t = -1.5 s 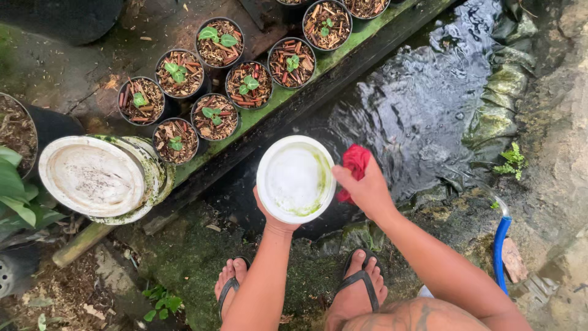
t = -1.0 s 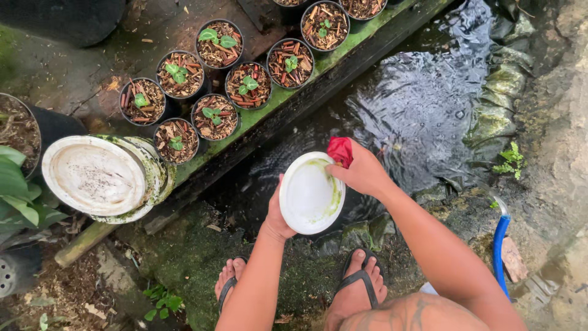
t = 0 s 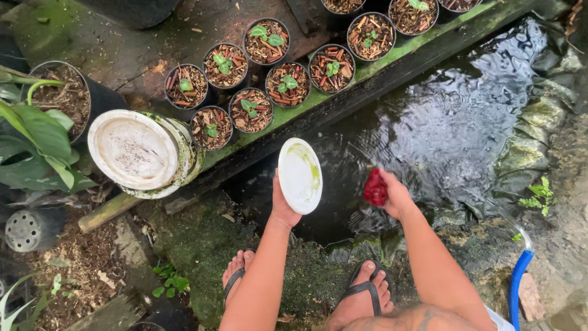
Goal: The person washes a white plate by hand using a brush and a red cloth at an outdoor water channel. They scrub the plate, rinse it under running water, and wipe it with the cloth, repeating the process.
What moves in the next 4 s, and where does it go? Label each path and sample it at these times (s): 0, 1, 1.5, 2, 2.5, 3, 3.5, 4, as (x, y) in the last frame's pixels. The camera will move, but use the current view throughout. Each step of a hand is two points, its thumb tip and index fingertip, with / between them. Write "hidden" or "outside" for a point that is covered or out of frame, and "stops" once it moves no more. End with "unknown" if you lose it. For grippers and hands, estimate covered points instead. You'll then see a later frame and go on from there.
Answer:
white plate with green stains: (300, 176) (344, 186) (342, 184) (349, 195) (346, 192) (355, 196) stops
red cloth: (375, 188) (346, 200) (354, 197) (371, 175) (366, 188) (373, 173) (368, 177) (359, 177)
left hand: (275, 171)/(299, 160) (337, 181)/(346, 160) (330, 179)/(344, 162) (332, 180)/(353, 176) (329, 178)/(354, 177) (335, 181)/(359, 176) (327, 181)/(357, 177) (329, 183)/(359, 179)
right hand: (380, 171)/(376, 174) (352, 201)/(349, 190) (360, 201)/(355, 188) (369, 192)/(369, 181) (371, 194)/(369, 183) (375, 186)/(371, 173) (370, 188)/(365, 172) (369, 189)/(365, 172)

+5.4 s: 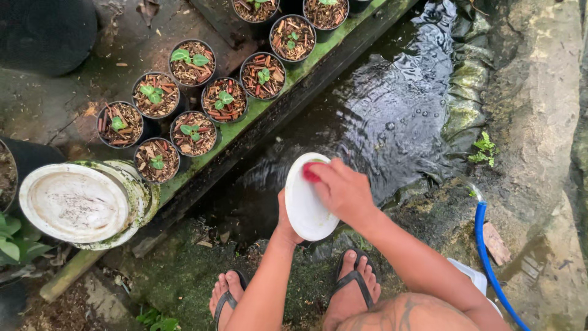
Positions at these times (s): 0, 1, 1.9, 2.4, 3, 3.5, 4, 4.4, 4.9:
white plate with green stains: (311, 197) (302, 184) (275, 187) (278, 197) (294, 203) (306, 204) (306, 204) (311, 204) (302, 199)
red cloth: (311, 172) (299, 215) (381, 180) (340, 169) (312, 189) (314, 176) (318, 178) (312, 169) (331, 157)
left hand: (288, 183)/(312, 176) (291, 188)/(293, 155) (250, 175)/(273, 165) (251, 179)/(278, 171) (275, 173)/(305, 178) (284, 174)/(311, 181) (283, 175)/(313, 179) (282, 179)/(315, 180) (267, 181)/(299, 173)
right hand: (320, 183)/(311, 171) (308, 214)/(299, 207) (374, 174)/(379, 171) (343, 158)/(336, 160) (318, 195)/(307, 190) (323, 190)/(313, 182) (319, 184)/(313, 176) (317, 181)/(313, 172) (336, 170)/(332, 162)

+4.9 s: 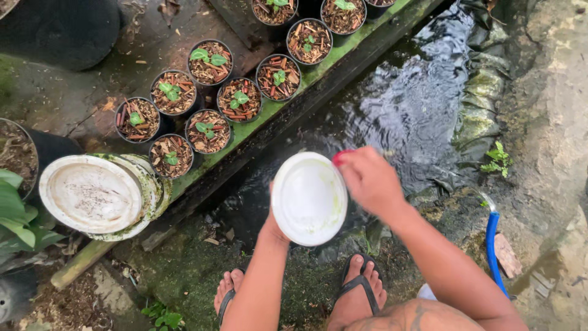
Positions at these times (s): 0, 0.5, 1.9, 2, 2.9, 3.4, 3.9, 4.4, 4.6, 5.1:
white plate with green stains: (310, 199) (278, 181) (296, 182) (291, 183) (317, 196) (316, 193) (320, 197) (325, 199) (327, 200) (320, 198)
red cloth: (342, 158) (364, 180) (316, 174) (321, 170) (327, 182) (329, 185) (336, 187) (332, 184) (333, 188) (337, 183)
left hand: (276, 179)/(308, 173) (258, 179)/(276, 166) (276, 186)/(293, 156) (271, 181)/(291, 156) (310, 218)/(306, 158) (313, 220)/(305, 160) (314, 222)/(305, 160) (324, 226)/(312, 163) (325, 227)/(313, 163) (317, 225)/(307, 165)
right hand: (346, 171)/(342, 163) (363, 168)/(359, 168) (318, 187)/(310, 179) (322, 182)/(317, 174) (329, 180)/(323, 177) (331, 180)/(326, 175) (337, 183)/(330, 178) (335, 179)/(327, 175) (335, 179)/(328, 176) (340, 179)/(333, 176)

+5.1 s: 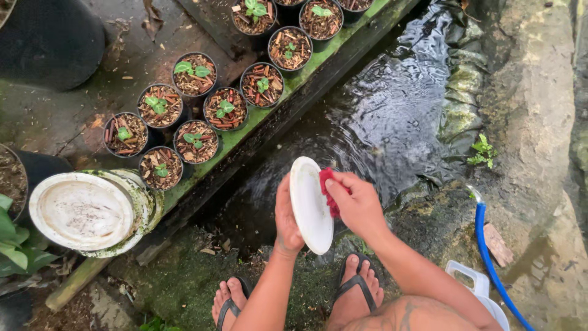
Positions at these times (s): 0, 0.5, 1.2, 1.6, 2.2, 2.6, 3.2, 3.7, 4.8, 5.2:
white plate with green stains: (311, 205) (318, 209) (318, 210) (321, 208) (317, 209) (309, 201) (308, 195) (292, 191) (277, 196) (287, 199)
red cloth: (328, 188) (325, 171) (305, 195) (304, 200) (302, 202) (328, 182) (309, 215) (343, 191) (342, 179) (339, 196)
left hand: (309, 231)/(297, 173) (301, 225)/(308, 177) (288, 202)/(312, 187) (289, 194)/(320, 184) (293, 195)/(319, 187) (285, 196)/(305, 175) (289, 209)/(304, 161) (260, 193)/(283, 176) (296, 210)/(273, 174) (290, 194)/(278, 177)
right hand: (330, 184)/(324, 181) (324, 181)/(320, 172) (313, 202)/(304, 192) (312, 213)/(301, 207) (308, 210)/(295, 203) (329, 191)/(321, 182) (317, 218)/(308, 212) (340, 184)/(336, 186) (330, 166)/(329, 164) (331, 186)/(328, 189)

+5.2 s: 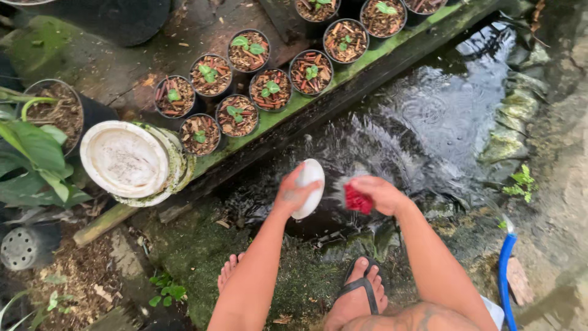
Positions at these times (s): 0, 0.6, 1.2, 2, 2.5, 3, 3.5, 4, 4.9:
white plate with green stains: (309, 188) (388, 169) outside outside outside outside hidden hidden hidden
red cloth: (357, 198) (437, 208) outside outside outside (510, 308) (483, 317) stops
wooden scrub brush: (519, 280) (519, 280) (519, 280) (519, 280) (519, 280) (519, 280) (517, 268) (521, 147) (353, 183)
white plate with brown specks: (124, 159) (124, 159) (124, 159) (124, 159) (124, 159) (124, 159) (124, 159) (124, 159) (110, 166)
left hand: (316, 183)/(306, 165) (375, 140)/(404, 152) (370, 190)/(370, 181) unknown
right hand: (358, 185)/(353, 186) (438, 189)/(437, 192) outside outside outside (556, 328)/(549, 317) (518, 284)/(529, 268) (498, 166)/(505, 156) (337, 186)/(352, 177)

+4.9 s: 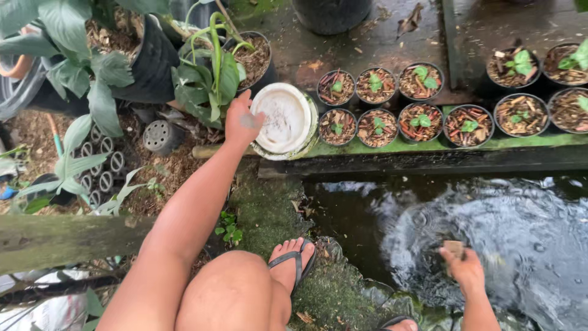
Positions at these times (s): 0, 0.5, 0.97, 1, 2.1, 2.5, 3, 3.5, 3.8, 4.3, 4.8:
wooden scrub brush: (453, 253) (494, 273) (484, 271) (482, 269) (455, 250) (438, 244) (482, 278) (466, 264) (440, 243) (485, 265) (449, 205)
white plate with brown specks: (279, 118) (283, 113) (357, 197) (363, 203) (377, 217) (398, 219) (391, 216) (385, 224) (396, 235) (402, 223) (410, 239)
left hand: (264, 115)/(247, 91) (266, 100)/(264, 92) (349, 188)/(352, 178) (357, 195)/(361, 184) (378, 211)/(378, 199) (395, 219)/(404, 204) (382, 228)/(411, 231) (381, 231)/(402, 234) (389, 233)/(405, 235) (397, 217)/(395, 202) (410, 243)/(425, 209)
right hand: (439, 245)/(458, 247) (472, 261)/(482, 272) (489, 258)/(478, 254) (484, 257)/(467, 250) (451, 245)/(448, 243) (440, 246)/(425, 232) (482, 265)/(477, 262) (462, 254)/(458, 256) (436, 246)/(434, 236) (474, 260)/(481, 256) (433, 225)/(441, 206)

